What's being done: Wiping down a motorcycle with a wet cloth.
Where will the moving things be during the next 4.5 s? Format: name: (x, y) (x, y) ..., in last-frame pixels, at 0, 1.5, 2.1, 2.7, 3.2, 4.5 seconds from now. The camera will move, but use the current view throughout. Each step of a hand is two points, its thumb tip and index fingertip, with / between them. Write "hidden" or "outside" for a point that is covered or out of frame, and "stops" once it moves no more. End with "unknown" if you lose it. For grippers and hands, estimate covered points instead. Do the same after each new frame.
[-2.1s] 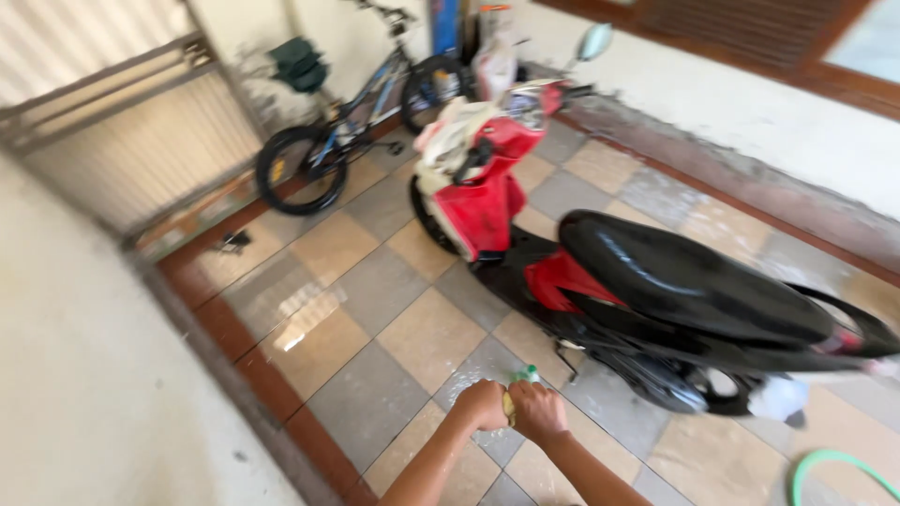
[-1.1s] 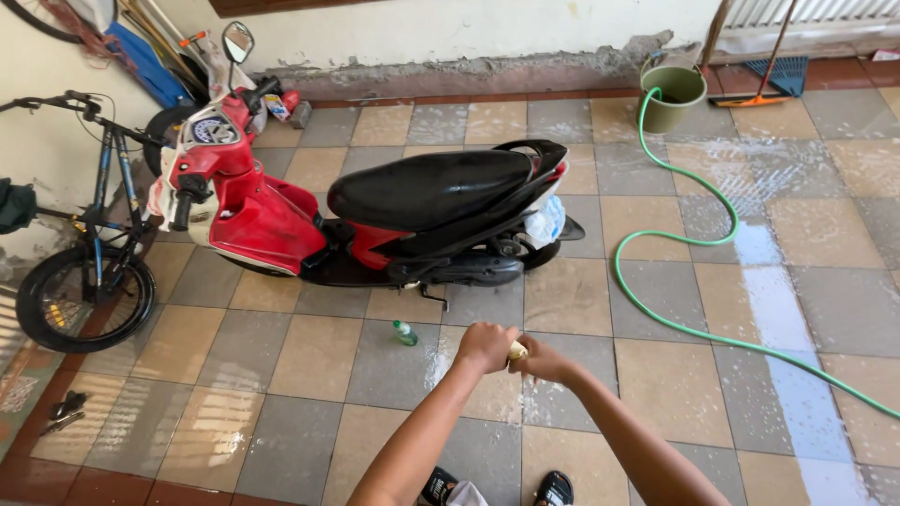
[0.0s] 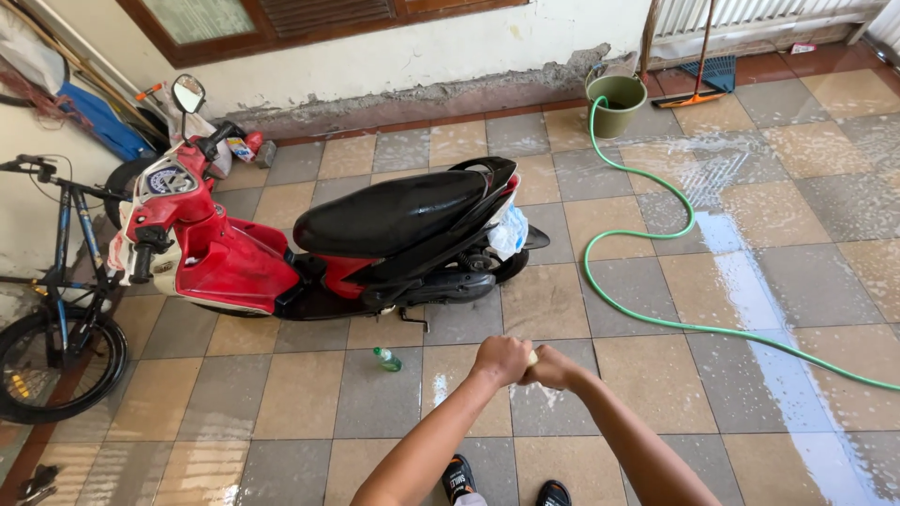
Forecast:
yellow chamois cloth: (532, 358) (453, 348) (430, 360) (404, 332) (443, 163) (423, 190)
left hand: (519, 359)/(519, 356) (426, 347)/(426, 341) (411, 360)/(423, 355) (381, 324)/(381, 321) (359, 232)/(356, 231) (362, 201)/(354, 187)
right hand: (521, 383)/(522, 379) (461, 334)/(461, 340) (427, 334)/(431, 334) (415, 304)/(412, 309) (436, 176)/(438, 152) (415, 176)/(421, 176)

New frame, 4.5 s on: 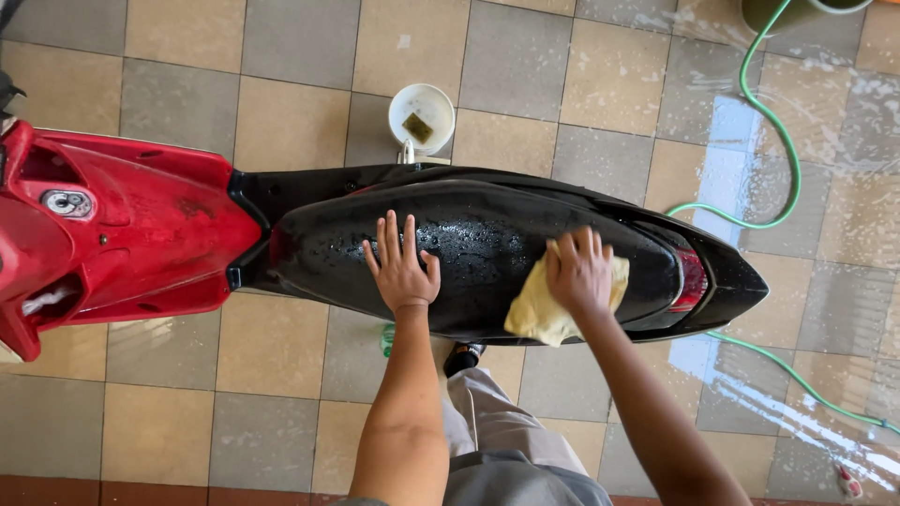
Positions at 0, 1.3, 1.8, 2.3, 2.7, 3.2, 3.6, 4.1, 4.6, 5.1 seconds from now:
yellow chamois cloth: (562, 298) (562, 231) (555, 250) (540, 214) (518, 276) (491, 218) (506, 276) (472, 199) (494, 265) (489, 268)
right hand: (547, 246)/(560, 247) (508, 241)/(535, 200) (520, 281)/(520, 252) (500, 214)/(506, 195) (489, 317)/(485, 288) (450, 230)/(454, 199) (480, 323)/(478, 288) (435, 212)/(437, 184) (476, 325)/(474, 296) (551, 275)/(565, 246)

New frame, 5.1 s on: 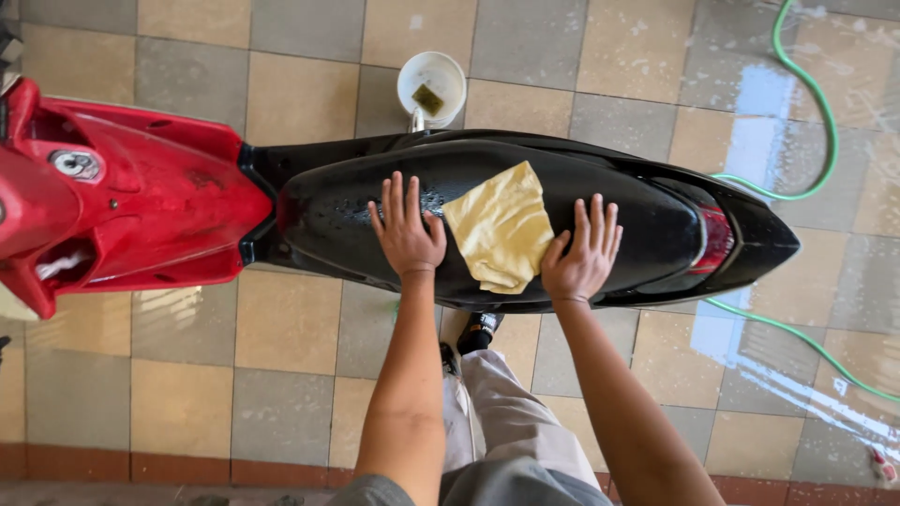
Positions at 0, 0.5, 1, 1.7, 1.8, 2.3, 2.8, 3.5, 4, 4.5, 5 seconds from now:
yellow chamois cloth: (499, 228) (512, 222) (388, 202) (391, 215) (452, 241) (473, 247) (393, 179) (457, 242) (446, 239) (285, 192) (378, 253)
left hand: (427, 211)/(413, 177) (527, 211)/(493, 190) (364, 173)/(340, 182) (434, 244)/(419, 220) (478, 277)/(471, 255) (473, 236)/(439, 224) (379, 154)/(357, 149) (467, 273)/(479, 246) (440, 261)/(443, 241) (295, 220)/(273, 191) (435, 287)/(401, 252)

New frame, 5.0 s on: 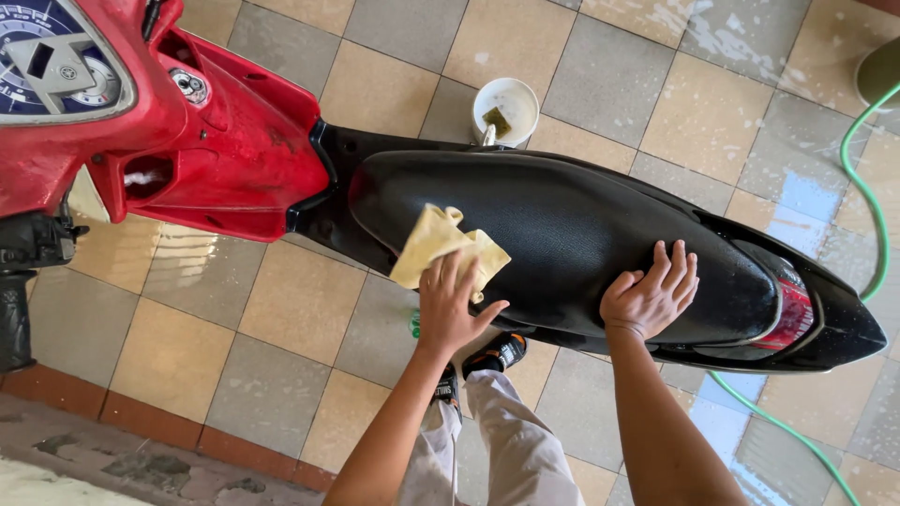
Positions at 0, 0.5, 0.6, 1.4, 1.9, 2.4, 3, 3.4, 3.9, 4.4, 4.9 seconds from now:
yellow chamois cloth: (447, 252) (451, 239) (452, 242) (376, 201) (397, 239) (404, 149) (432, 176) (430, 153) (444, 231) (467, 192) (554, 348)
left hand: (499, 299)/(474, 256) (441, 228)/(426, 207) (440, 237)/(423, 218) (353, 193)/(334, 192) (410, 239)/(391, 231) (418, 146)/(414, 137) (434, 188)/(448, 164) (435, 149)/(439, 146) (452, 249)/(462, 223) (471, 197)/(480, 174) (554, 349)/(578, 339)
right hand: (636, 272)/(662, 242) (638, 271)/(663, 243) (637, 272)/(660, 244) (497, 244)/(512, 207) (497, 246)/(510, 207) (496, 247)/(509, 208) (496, 248)/(510, 208) (497, 247)/(512, 209) (502, 239)/(516, 208) (527, 247)/(537, 222) (594, 438)/(608, 429)

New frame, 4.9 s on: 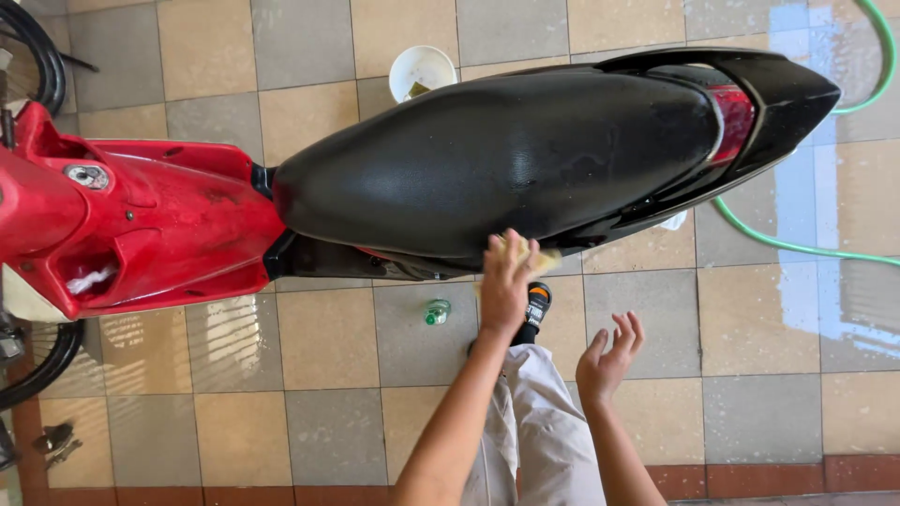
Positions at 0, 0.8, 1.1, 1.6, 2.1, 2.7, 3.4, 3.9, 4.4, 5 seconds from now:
yellow chamois cloth: (520, 261) (472, 392) (430, 420) (442, 392) (484, 387) (530, 382) (651, 332) (687, 335) (664, 314) (683, 338)
left hand: (524, 264)/(536, 241) (455, 375)/(477, 365) (392, 445)/(392, 397) (335, 449)/(345, 419) (340, 423)/(352, 393) (363, 434)/(371, 411) (493, 338)/(511, 320) (683, 425)/(638, 430) (497, 359)/(472, 345) (588, 333)/(602, 333)
right hand: (604, 333)/(613, 317) (495, 359)/(498, 320) (502, 330)/(446, 340) (566, 316)/(544, 298) (604, 359)/(599, 308) (630, 360)/(632, 324) (761, 324)/(751, 268) (738, 314)/(735, 295) (805, 228)/(783, 219) (750, 280)/(732, 264)

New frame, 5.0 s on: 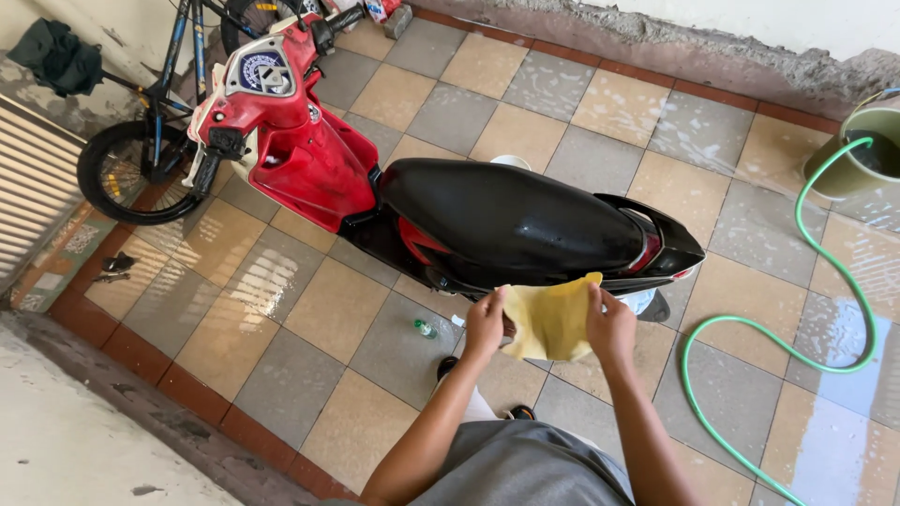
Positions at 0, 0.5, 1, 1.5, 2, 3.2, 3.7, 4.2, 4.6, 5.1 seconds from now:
yellow chamois cloth: (548, 318) (513, 309) (499, 339) (498, 325) (505, 267) (675, 226) (670, 205) (668, 208) (627, 230) (622, 216)
left hand: (501, 290)/(511, 304) (508, 303)/(510, 308) (488, 296)/(493, 288) (472, 306)/(479, 306) (500, 267)/(507, 256) (589, 208)/(583, 180) (579, 208)/(584, 181) (575, 211)/(582, 184) stops
right hand: (587, 285)/(589, 286) (531, 345)/(512, 322) (530, 333)/(517, 329) (526, 317)/(531, 295) (549, 278)/(535, 287) (648, 228)/(668, 203) (661, 220)/(667, 196) (657, 223)/(662, 197) (618, 250)/(611, 218) (593, 217)/(603, 196)

